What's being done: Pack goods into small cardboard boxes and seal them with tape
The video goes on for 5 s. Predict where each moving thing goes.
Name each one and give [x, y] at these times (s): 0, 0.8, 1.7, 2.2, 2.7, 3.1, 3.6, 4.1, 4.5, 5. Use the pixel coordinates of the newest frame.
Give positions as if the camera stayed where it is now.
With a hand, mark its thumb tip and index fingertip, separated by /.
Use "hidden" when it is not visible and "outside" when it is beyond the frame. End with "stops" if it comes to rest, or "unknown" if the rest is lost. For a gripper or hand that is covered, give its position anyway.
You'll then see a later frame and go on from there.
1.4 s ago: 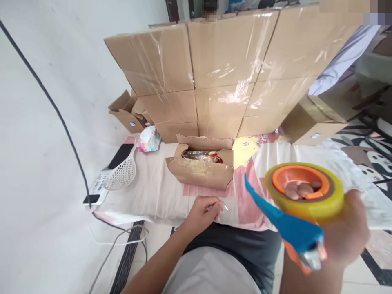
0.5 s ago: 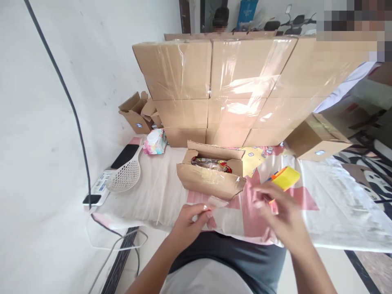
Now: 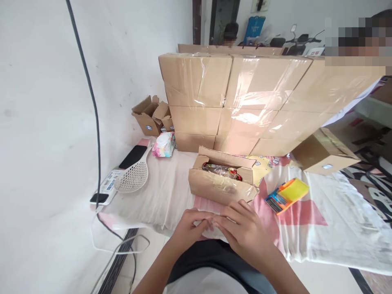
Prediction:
strip of clear tape: [213, 220] hidden [223, 175] [225, 168] [221, 170] [225, 170] [224, 169] [224, 171] stops
left hand: [208, 218]/[216, 228] [183, 196]/[182, 200] [215, 172]/[222, 169] [215, 172]/[222, 168] [221, 177]/[222, 170] stops
right hand: [219, 217]/[215, 220] [302, 218]/[301, 227] [227, 169]/[236, 176] [232, 165]/[244, 175] [225, 169]/[232, 175] [225, 171]/[230, 156] [233, 164]/[230, 167] [233, 170]/[237, 178] [233, 172]/[233, 176] [235, 169]/[234, 173]

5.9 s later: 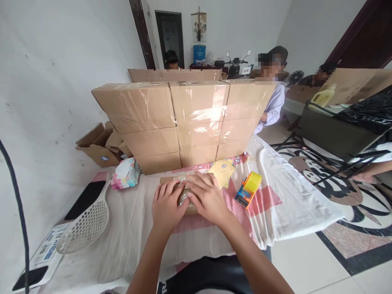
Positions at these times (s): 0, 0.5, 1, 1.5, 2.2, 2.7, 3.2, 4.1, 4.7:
small white and blue sticker: hidden hidden hidden hidden hidden [236, 176] [221, 195] [216, 194] hidden
left hand: [187, 194]/[185, 184] [193, 202]/[195, 188] [199, 208]/[198, 193] [199, 213]/[196, 197] [198, 209]/[197, 194] [199, 209]/[197, 193] [200, 211]/[197, 194] [203, 209]/[197, 192] [202, 207]/[198, 191]
right hand: [191, 194]/[185, 182] [203, 212]/[196, 197] [216, 217]/[211, 200] [250, 164]/[245, 165] [233, 159]/[234, 159] [241, 173]/[238, 176] [222, 192]/[219, 195] [218, 203]/[212, 194] [226, 198]/[222, 187]

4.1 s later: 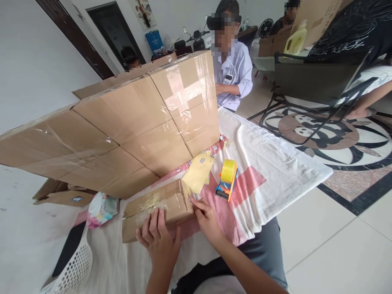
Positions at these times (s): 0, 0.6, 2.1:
left hand: [177, 222]/[160, 210] [176, 220]/[162, 208] [167, 238]/[160, 223]
right hand: [195, 208]/[187, 200] [201, 199]/[196, 189] [190, 233]/[186, 185]

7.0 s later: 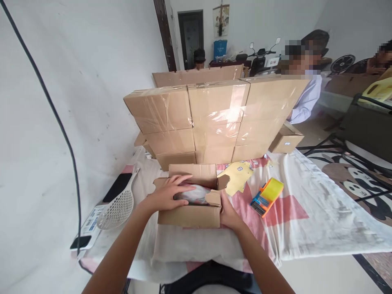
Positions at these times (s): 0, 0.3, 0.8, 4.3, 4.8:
orange and blue tape dispenser with yellow tape roll: [267, 197] [267, 197] [267, 197] [269, 270] [261, 233]
pink and blue pack of wet wipes: [194, 194] [191, 196] [187, 197] hidden hidden
left hand: [186, 202]/[196, 191] [187, 201]/[190, 203] [179, 225]/[159, 191] outside [223, 268]/[223, 282]
right hand: [207, 214]/[210, 192] [216, 209]/[217, 186] [214, 200]/[213, 196] [271, 248]/[272, 259] unknown

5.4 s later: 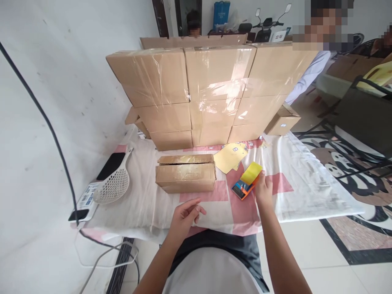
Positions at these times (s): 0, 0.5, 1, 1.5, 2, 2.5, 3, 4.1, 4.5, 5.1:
strip of clear tape: [203, 208] [207, 207] [194, 175] [188, 168] stops
small white and blue sticker: hidden hidden hidden hidden hidden hidden hidden [241, 154] [246, 164] [226, 189]
left hand: [199, 207]/[203, 200] [207, 210]/[212, 201] [172, 190]/[174, 189] [203, 182]/[206, 172] [204, 183]/[206, 173] [197, 206]/[203, 203] [198, 204]/[202, 202] [199, 204]/[202, 202] [204, 208]/[209, 207] [229, 187]/[227, 191]
right hand: [263, 171]/[255, 180] [206, 208]/[206, 214] [214, 163]/[216, 172] [203, 163]/[203, 167] [238, 148]/[244, 146] [239, 148]/[239, 146] [231, 149]/[234, 149] [236, 157]/[233, 158] [256, 159]/[257, 161] [239, 188]/[240, 190]

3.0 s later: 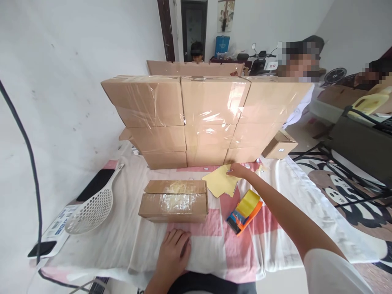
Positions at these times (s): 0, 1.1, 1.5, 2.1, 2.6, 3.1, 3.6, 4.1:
small white and blue sticker: hidden [236, 183] [240, 198] [218, 226] [206, 230] [193, 235] [195, 239] [205, 244]
left hand: [185, 240]/[191, 236] [187, 240]/[191, 236] [192, 247]/[198, 247] [221, 226]/[219, 228] [207, 229]/[206, 231] [195, 233]/[194, 236] [199, 239]/[195, 242] [209, 245]/[205, 247]
right hand: [227, 171]/[230, 170] [231, 186]/[227, 187] [251, 193]/[252, 195] [232, 227]/[233, 230] [219, 226]/[218, 231] [220, 203]/[225, 209] [222, 216]/[220, 210] [211, 204]/[206, 199]

